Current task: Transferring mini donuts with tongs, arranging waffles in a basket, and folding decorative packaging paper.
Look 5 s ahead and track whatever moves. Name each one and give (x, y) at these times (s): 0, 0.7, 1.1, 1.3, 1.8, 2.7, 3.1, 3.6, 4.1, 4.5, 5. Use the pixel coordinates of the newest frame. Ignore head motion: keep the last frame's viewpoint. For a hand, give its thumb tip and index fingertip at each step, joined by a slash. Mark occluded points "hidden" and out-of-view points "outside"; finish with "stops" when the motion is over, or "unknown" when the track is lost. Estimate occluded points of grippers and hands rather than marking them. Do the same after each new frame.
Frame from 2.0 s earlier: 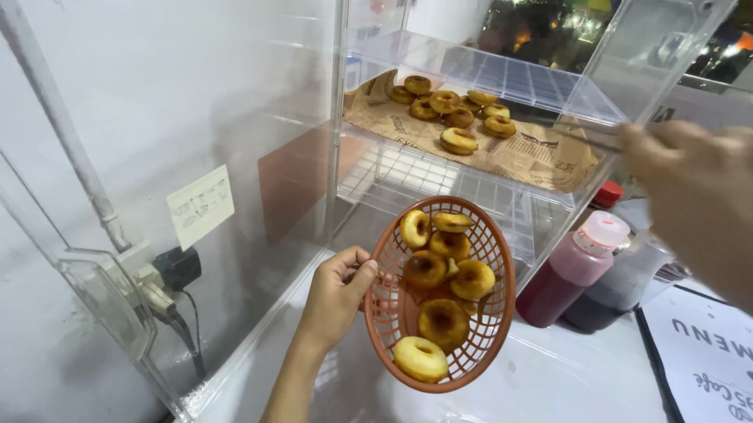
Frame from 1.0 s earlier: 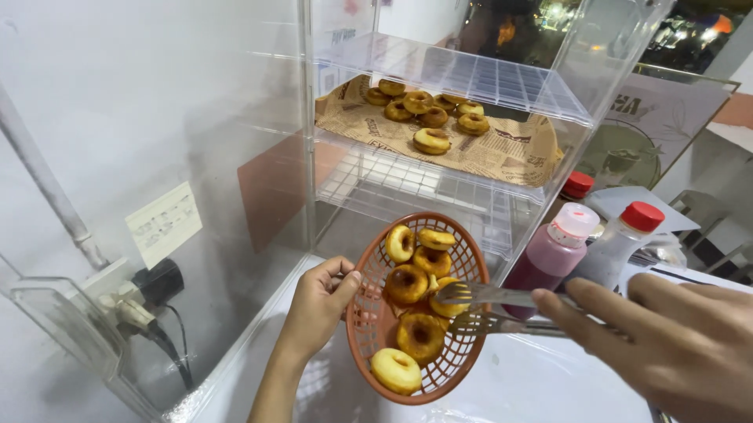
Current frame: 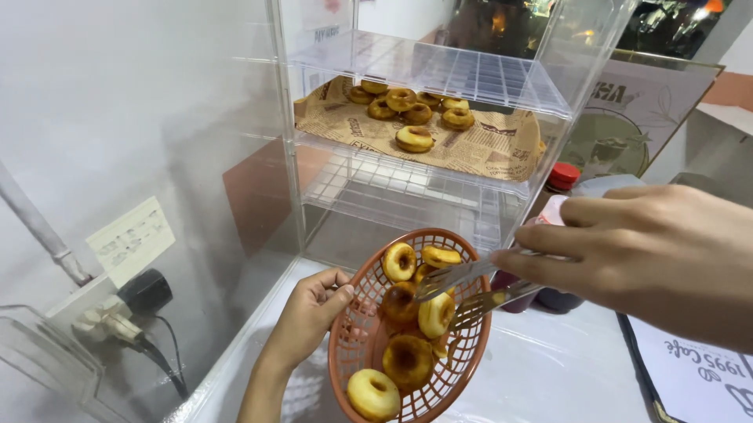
orange oval plastic basket: (409, 327) (408, 329) (411, 349) (412, 345) (409, 336) (406, 328) (408, 332) (410, 331) (412, 327) (410, 330) (406, 333)
metal tongs: (506, 276) (506, 233) (407, 271) (419, 243) (492, 247) (483, 275) (490, 274) (475, 271) (508, 139) (514, 127) (500, 121)
small golden mini donut: (399, 261) (395, 260) (409, 285) (411, 277) (411, 273) (400, 266) (401, 270) (402, 268) (491, 131) (488, 131) (483, 121)
small golden mini donut: (441, 256) (433, 258) (452, 290) (449, 280) (447, 271) (434, 258) (436, 265) (440, 254) (435, 253) (430, 255) (426, 259)
golden brown mini donut: (432, 276) (429, 282) (440, 310) (441, 304) (437, 296) (432, 292) (435, 297) (437, 289) (432, 278) (427, 280) (423, 283)
dark brown mini donut: (401, 302) (400, 301) (404, 327) (405, 323) (402, 316) (397, 309) (401, 311) (403, 307) (402, 303) (399, 304) (395, 307)
golden yellow mini donut: (437, 314) (445, 331) (445, 368) (446, 362) (444, 349) (442, 336) (445, 338) (445, 337) (448, 329) (445, 331) (440, 334)
large browned mini donut: (407, 360) (404, 359) (399, 389) (401, 385) (402, 373) (402, 364) (404, 366) (405, 365) (410, 359) (408, 362) (404, 364)
pale-sided mini donut: (373, 394) (373, 392) (364, 410) (365, 409) (369, 400) (369, 397) (371, 397) (370, 398) (380, 393) (380, 396) (376, 398)
left hand: (352, 287)/(359, 296) (352, 287)/(355, 297) (363, 302)/(363, 313) (360, 301)/(361, 311) (356, 295)/(355, 305) (350, 291)/(351, 300) (353, 291)/(354, 301) (352, 290)/(355, 298) (354, 288)/(357, 297) (354, 288)/(355, 299) (350, 290)/(353, 301)
right hand: (581, 281)/(496, 251) (585, 263)/(522, 239) (471, 276)/(434, 246) (517, 296)/(487, 242) (569, 258)/(493, 230) (552, 307)/(488, 266) (575, 306)/(508, 266) (551, 301)/(495, 263) (537, 167)/(535, 142) (542, 160)/(541, 131) (525, 152)/(530, 154)

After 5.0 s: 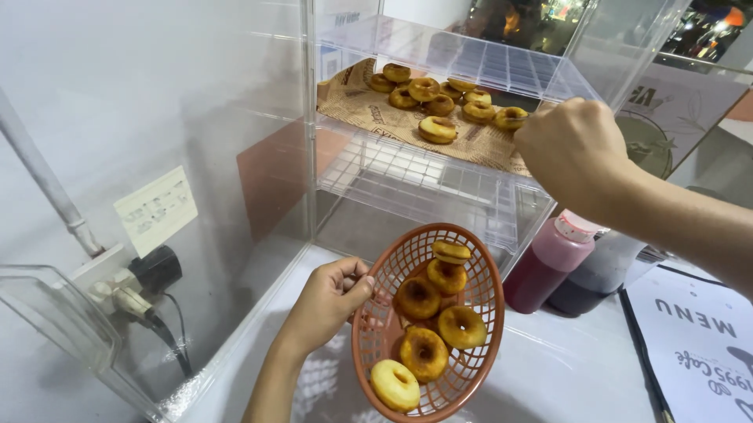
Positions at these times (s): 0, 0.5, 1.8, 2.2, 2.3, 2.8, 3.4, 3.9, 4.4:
orange oval plastic basket: (427, 323) (428, 323) (423, 318) (421, 319) (423, 321) (404, 311) (412, 310) (408, 288) (435, 301)
metal tongs: (535, 118) (538, 129) (522, 110) (531, 121) (555, 143) (568, 364) (574, 319) (608, 304) (677, 335)
small golden mini donut: (451, 251) (452, 251) (446, 248) (443, 249) (444, 249) (444, 247) (411, 246) (360, 262) (385, 267)
golden brown mini donut: (446, 275) (447, 275) (442, 271) (440, 273) (440, 273) (440, 271) (419, 267) (381, 270) (404, 276)
dark brown mini donut: (416, 297) (419, 296) (413, 295) (410, 295) (412, 294) (406, 292) (403, 301) (395, 297) (416, 305)
golden yellow mini donut: (461, 327) (462, 327) (456, 323) (454, 323) (455, 323) (442, 316) (447, 295) (421, 263) (447, 279)
large browned mini donut: (424, 354) (425, 353) (419, 349) (417, 349) (419, 350) (402, 342) (428, 338) (437, 296) (462, 315)
pale-sided mini donut: (394, 384) (395, 383) (392, 380) (390, 381) (391, 382) (364, 369) (408, 373) (449, 319) (475, 345)
pale-topped mini donut: (438, 129) (438, 129) (500, 103) (500, 111) stops
left hand: (373, 278)/(375, 289) (375, 278)/(376, 290) (370, 276)/(371, 286) (369, 276)/(369, 288) (369, 277)/(371, 289) (355, 272)/(360, 281) (350, 308)/(356, 320) (376, 331)/(386, 335) (395, 337)/(400, 348)
right hand: (559, 150)/(564, 153) (586, 175)/(570, 116) (536, 145)/(543, 127) (573, 153)/(558, 107) (599, 189)/(575, 129) (632, 418)/(615, 357) (639, 401)/(579, 350) (633, 352)/(636, 294) (734, 344)/(749, 316)

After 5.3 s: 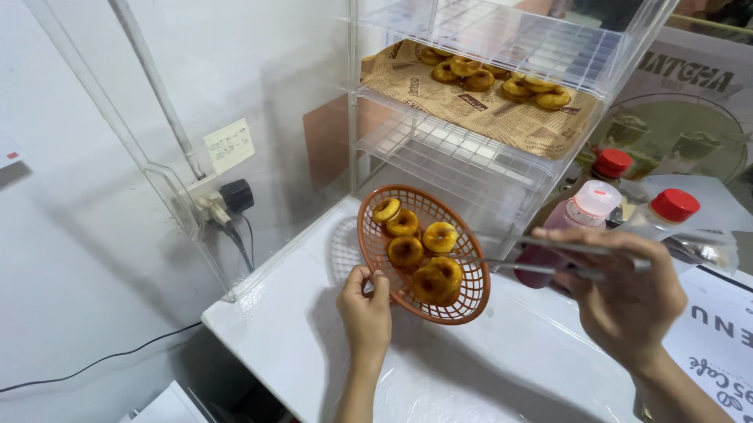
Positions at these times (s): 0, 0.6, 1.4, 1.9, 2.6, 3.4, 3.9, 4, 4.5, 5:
orange oval plastic basket: (424, 254) (418, 251) (413, 245) (413, 244) (413, 244) (412, 244) (416, 245) (414, 246) (414, 242) (427, 250)
metal tongs: (553, 255) (514, 242) (489, 237) (594, 133) (579, 167) (450, 117) (437, 90) (435, 95) (480, 138) (505, 270)
small golden mini donut: (386, 210) (379, 205) (371, 202) (370, 204) (370, 201) (369, 200) (370, 198) (369, 200) (365, 197) (384, 200)
golden brown mini donut: (401, 223) (395, 220) (388, 214) (388, 216) (387, 213) (387, 211) (388, 209) (387, 212) (386, 208) (402, 213)
dark brown mini donut: (405, 251) (399, 248) (394, 243) (393, 245) (395, 243) (394, 242) (396, 242) (395, 243) (394, 239) (406, 245)
golden yellow mini donut: (439, 237) (433, 234) (428, 227) (428, 228) (427, 226) (427, 224) (428, 223) (428, 225) (427, 220) (440, 230)
large browned mini donut: (445, 275) (441, 273) (438, 271) (434, 265) (436, 262) (434, 262) (437, 262) (436, 263) (437, 258) (448, 268)
pale-sided mini donut: (431, 284) (415, 275) (404, 268) (485, 109) (510, 121) (427, 83) (403, 66) stops
right hand: (559, 268)/(592, 238) (552, 226)/(561, 211) (524, 223)/(544, 218) (630, 140)/(744, 151) (565, 194)/(630, 182) (441, 138)/(456, 122) (434, 110)/(453, 93) (434, 111)/(451, 94) (483, 161)/(525, 139) (545, 307)/(543, 279)

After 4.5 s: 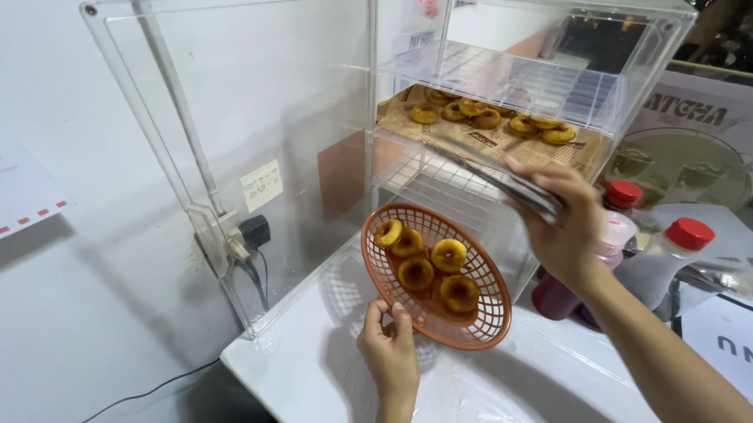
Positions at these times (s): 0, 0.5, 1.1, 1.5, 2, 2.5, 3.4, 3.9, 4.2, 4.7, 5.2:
orange oval plastic basket: (435, 276) (448, 284) (446, 281) (450, 283) (449, 281) (448, 280) (457, 292) (457, 293) (457, 291) (456, 288) (461, 304)
metal tongs: (500, 180) (531, 304) (561, 227) (489, 152) (495, 147) (513, 223) (487, 146) (475, 130) (477, 129) (542, 283) (514, 322)
small golden mini donut: (388, 233) (405, 236) (402, 233) (405, 235) (404, 234) (402, 232) (457, 117) (445, 108) stops
golden brown mini donut: (407, 243) (423, 248) (421, 244) (424, 246) (423, 245) (421, 243) (434, 248) (433, 250) (433, 248) (436, 247) (453, 261)
dark brown mini donut: (415, 274) (429, 280) (428, 277) (431, 278) (430, 277) (428, 275) (437, 283) (437, 284) (436, 283) (438, 280) (481, 289)
golden yellow mini donut: (448, 255) (465, 265) (479, 172) (461, 127) (459, 125) stops
large browned mini donut: (459, 293) (470, 302) (469, 301) (471, 302) (470, 301) (470, 299) (475, 313) (476, 315) (476, 313) (478, 310) (478, 337)
left hand: (399, 305)/(402, 317) (406, 306)/(409, 319) (408, 305)/(410, 316) (411, 308)/(413, 321) (410, 306)/(412, 316) (408, 305)/(411, 316) (414, 310)/(416, 317) (414, 310)/(416, 322) (413, 309)/(413, 320) (406, 306)/(410, 315) (407, 309)/(410, 323)
right hand: (503, 200)/(544, 181) (573, 341)/(571, 313) (575, 262)/(628, 243) (486, 169)/(503, 153) (493, 168)/(513, 151) (527, 245)/(555, 219) (489, 171)/(515, 156) (478, 146)/(489, 133) (479, 147)/(491, 130) (618, 291)/(604, 270) (562, 364)/(555, 340)

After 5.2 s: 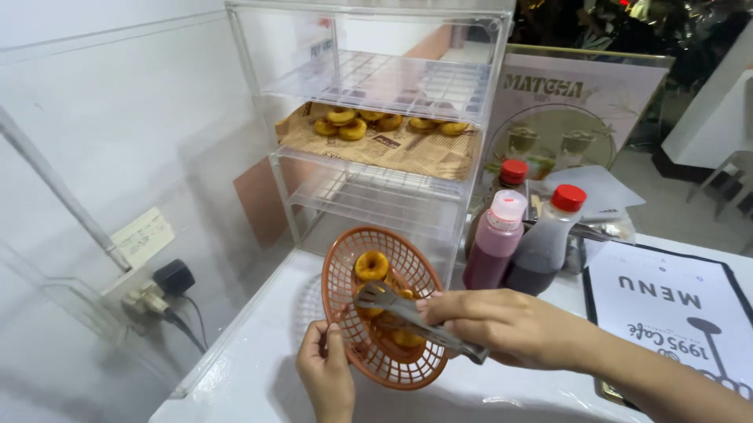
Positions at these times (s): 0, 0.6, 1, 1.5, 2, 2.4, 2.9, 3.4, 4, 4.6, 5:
orange oval plastic basket: (386, 307) (374, 297) (367, 293) (368, 290) (362, 286) stops
metal tongs: (418, 321) (447, 304) (483, 244) (405, 155) (475, 227) (435, 344) (434, 337) (481, 268) (435, 172) (431, 173) (447, 239)
golden brown mini donut: (372, 266) (349, 260) (340, 259) (339, 257) (331, 254) stops
dark brown mini donut: (371, 301) (349, 303) (379, 200) (385, 140) (371, 145) stops
large browned mini donut: (407, 335) (398, 320) (391, 307) (390, 306) (384, 299) (382, 300) (363, 293) (381, 211) (408, 145) stops
left hand: (334, 325)/(340, 337) (326, 325)/(334, 334) (325, 322)/(331, 328) stops
right hand: (467, 348)/(453, 330) (476, 336)/(494, 307) (499, 270)/(537, 244) (415, 184)/(413, 174) (474, 249)/(501, 214) (480, 385)/(463, 350) (463, 373)/(469, 339) (510, 306)/(550, 283) (438, 194)/(449, 180) (434, 195)/(447, 181) (458, 261)/(481, 238)

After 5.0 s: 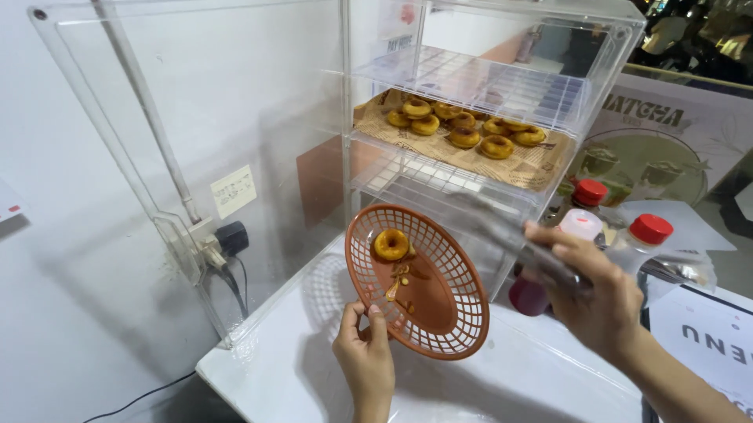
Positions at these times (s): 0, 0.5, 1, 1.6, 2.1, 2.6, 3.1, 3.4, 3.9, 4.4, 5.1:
orange oval plastic basket: (416, 282) (425, 286) (423, 285) (426, 285) (433, 291) (428, 288) stops
metal tongs: (524, 243) (447, 295) (446, 289) (453, 290) (451, 289) (500, 169) (502, 155) (499, 159) (515, 158) (522, 173) (522, 174)
golden brown mini donut: (391, 244) (401, 245) (408, 239) (406, 238) (406, 241) (473, 132) (483, 131) stops
left hand: (374, 306)/(378, 313) (385, 309)/(389, 314) (384, 311)/(389, 315) (384, 311)/(388, 316) (389, 313)/(394, 316) (386, 312)/(389, 313) stops
right hand: (530, 268)/(565, 248) (469, 329)/(490, 310) (465, 328)/(485, 308) (476, 334)/(488, 316) (485, 324)/(484, 311) (497, 195)/(524, 184) (501, 175)/(517, 162) (498, 182)/(512, 167) (504, 174)/(533, 162) (519, 195)/(545, 182) (508, 209)/(506, 195)

